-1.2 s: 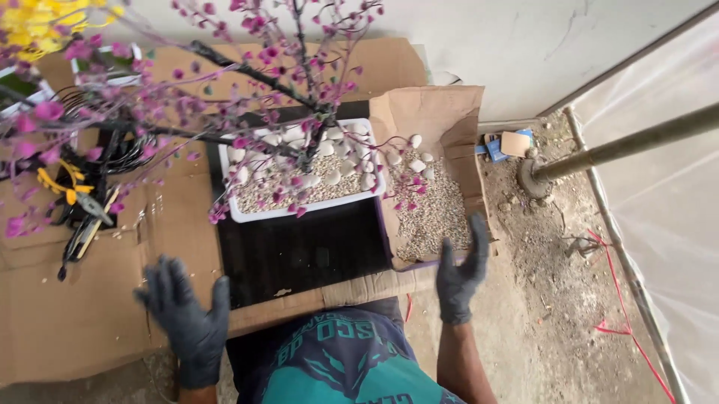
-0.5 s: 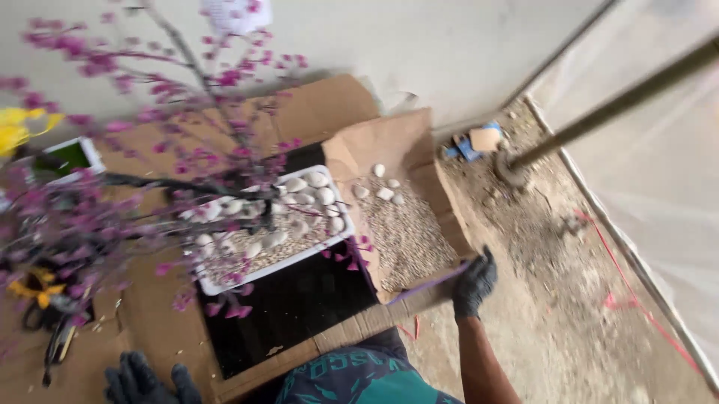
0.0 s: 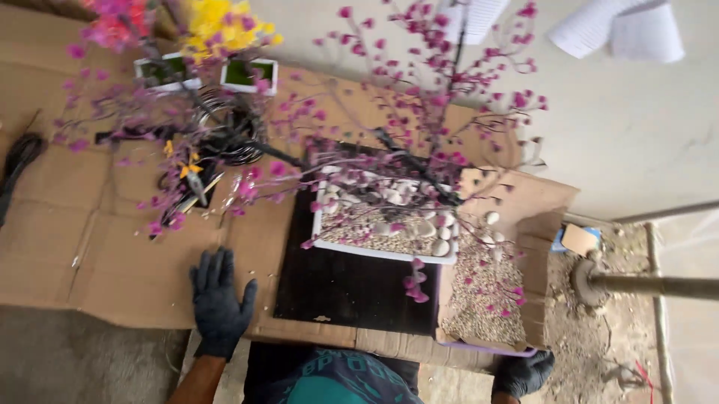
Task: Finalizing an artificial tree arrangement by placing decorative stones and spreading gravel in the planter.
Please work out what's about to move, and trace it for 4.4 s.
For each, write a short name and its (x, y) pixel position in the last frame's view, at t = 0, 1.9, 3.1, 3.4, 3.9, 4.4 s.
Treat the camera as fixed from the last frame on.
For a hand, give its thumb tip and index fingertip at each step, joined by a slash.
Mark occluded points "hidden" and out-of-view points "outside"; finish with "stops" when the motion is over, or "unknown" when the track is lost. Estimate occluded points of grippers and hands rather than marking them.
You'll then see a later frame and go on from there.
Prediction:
left hand: (253, 282)/(229, 252) (252, 279)/(233, 250) (251, 281)/(233, 261) (255, 283)/(237, 268) (251, 285)/(246, 275) (247, 276)/(248, 281)
right hand: (547, 352)/(541, 347) (517, 343)/(522, 344) (533, 334)/(539, 337) (532, 328)/(538, 332) outside/(526, 399) (447, 369)/(445, 354)

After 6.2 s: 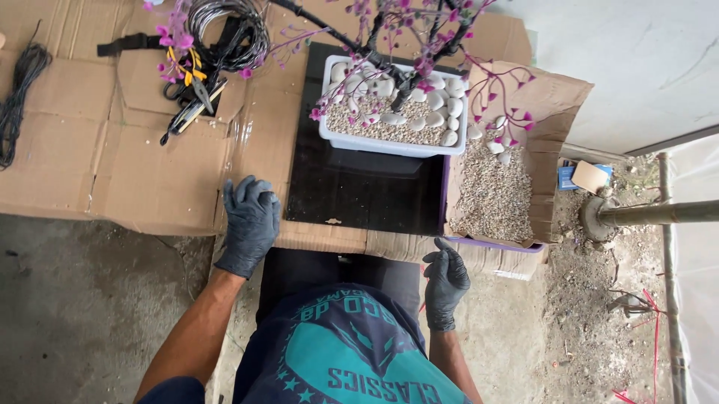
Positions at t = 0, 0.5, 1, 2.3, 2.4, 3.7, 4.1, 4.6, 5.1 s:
left hand: (280, 200)/(272, 202) (330, 106)/(326, 94) (325, 104)/(338, 85) (336, 140)/(332, 109) (325, 147)/(318, 119) (328, 64)/(325, 53) (327, 71)/(323, 59) (331, 67)/(323, 59) (339, 126)/(321, 95)
right hand: (442, 252)/(438, 240) (458, 261)/(451, 249) (459, 262)/(452, 250) (468, 222)/(472, 209) (462, 216)/(465, 204) (464, 113)/(466, 104) (470, 102)/(464, 111) (464, 101)/(460, 97) (427, 162)/(448, 137)

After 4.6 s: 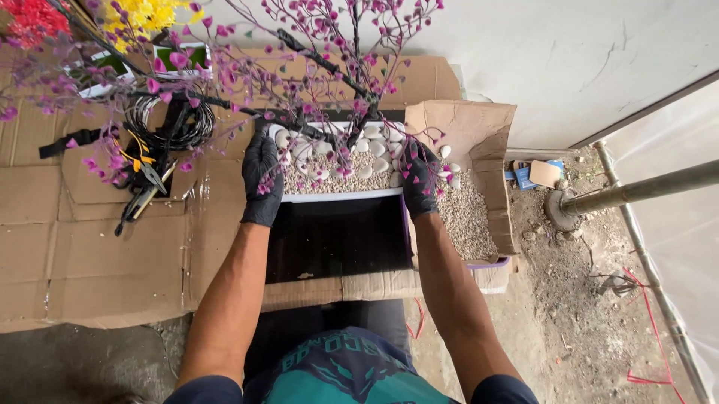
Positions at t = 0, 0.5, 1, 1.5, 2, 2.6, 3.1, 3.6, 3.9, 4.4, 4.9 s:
handful of beige gravel: hidden hidden hidden hidden hidden hidden hidden (447, 222) (473, 223) (476, 227) (475, 208)
left hand: (276, 130)/(268, 124) (290, 189)/(268, 165) (329, 211)/(320, 179) (321, 222)/(308, 186) (265, 253)/(247, 235) (262, 251)/(253, 234) (257, 252)/(251, 237) (255, 253)/(250, 238) (258, 254)/(255, 239) (248, 254)/(241, 240) (274, 235)/(263, 213)
right hand: (405, 142)/(402, 137) (379, 208)/(392, 184) (325, 223)/(347, 173) (367, 219)/(383, 187) (421, 217)/(428, 192) (443, 249)/(457, 219) (425, 221)/(440, 201) (431, 216)/(438, 221) (478, 199)/(471, 211) (489, 213)/(486, 209) (493, 192)/(486, 194)

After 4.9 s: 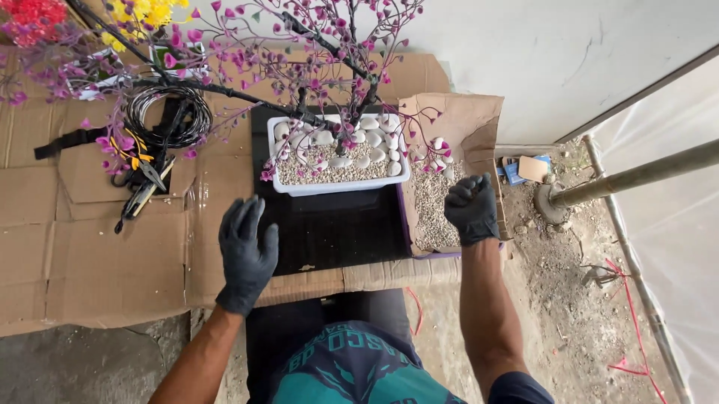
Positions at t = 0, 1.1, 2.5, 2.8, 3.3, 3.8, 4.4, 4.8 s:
handful of beige gravel: (469, 194) (373, 139) (356, 167) (356, 167) hidden hidden hidden hidden
left hand: (275, 223)/(264, 201) (350, 184)/(318, 132) (346, 182)/(322, 137) (349, 179)/(311, 127) (348, 191)/(322, 136) (351, 190)/(312, 129) (359, 192)/(313, 127) (360, 181)/(305, 126)
right hand: (484, 179)/(478, 180) (402, 107)/(384, 118) (417, 127)/(369, 116) (388, 136)/(383, 117) (335, 205)/(347, 146) (344, 200)/(360, 150) (339, 198)/(351, 137) (338, 208)/(356, 146)

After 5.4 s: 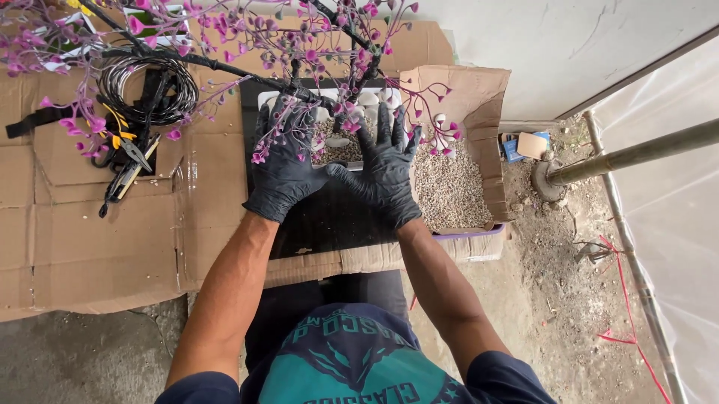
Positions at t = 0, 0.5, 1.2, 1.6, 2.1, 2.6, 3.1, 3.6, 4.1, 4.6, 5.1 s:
left hand: (350, 164)/(312, 101) (348, 164)/(312, 97) (350, 172)/(317, 100) (348, 167)/(312, 103) (346, 160)/(316, 100) (340, 154)/(319, 101) (345, 165)/(314, 101) (354, 167)/(310, 105) (350, 173)/(318, 118) (348, 176)/(312, 119) (352, 169)/(315, 107)
right hand: (324, 170)/(353, 112) (333, 175)/(355, 115) (324, 192)/(340, 127) (338, 203)/(353, 138) (331, 180)/(339, 121) (343, 191)/(349, 124) (326, 181)/(340, 121) (439, 168)/(439, 161) (442, 203)/(442, 193) (436, 208)/(443, 191) (418, 193)/(433, 181)

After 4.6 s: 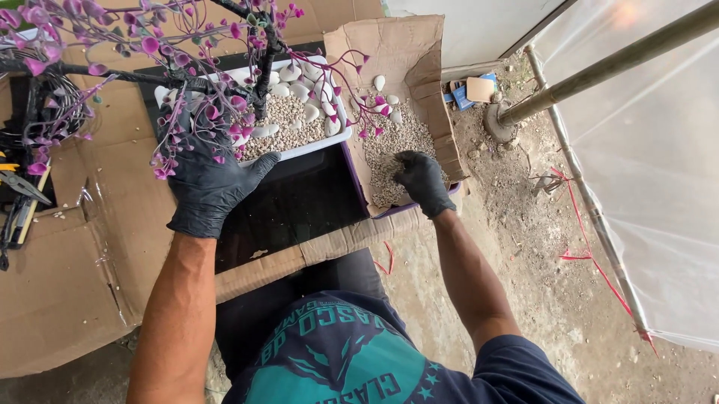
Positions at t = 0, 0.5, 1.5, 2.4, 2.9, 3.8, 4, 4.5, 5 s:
handful of beige gravel: hidden (393, 155) (427, 152) (302, 196) (120, 157) (215, 111) (213, 110) hidden hidden
left hand: (279, 168)/(222, 110) (284, 159)/(221, 94) (376, 162)/(382, 150) (300, 166)/(294, 185) (74, 140)/(94, 139) (175, 77)/(181, 90) (172, 107)/(170, 115) (172, 131)/(146, 133) (199, 143)/(144, 132)
right hand: (390, 177)/(394, 158) (367, 166)/(380, 150) (445, 122)/(434, 136) (480, 151)/(462, 151) (480, 147)/(458, 148) (477, 154)/(456, 155) (479, 155)/(456, 156) (475, 158)/(451, 159) (471, 157)/(446, 158)

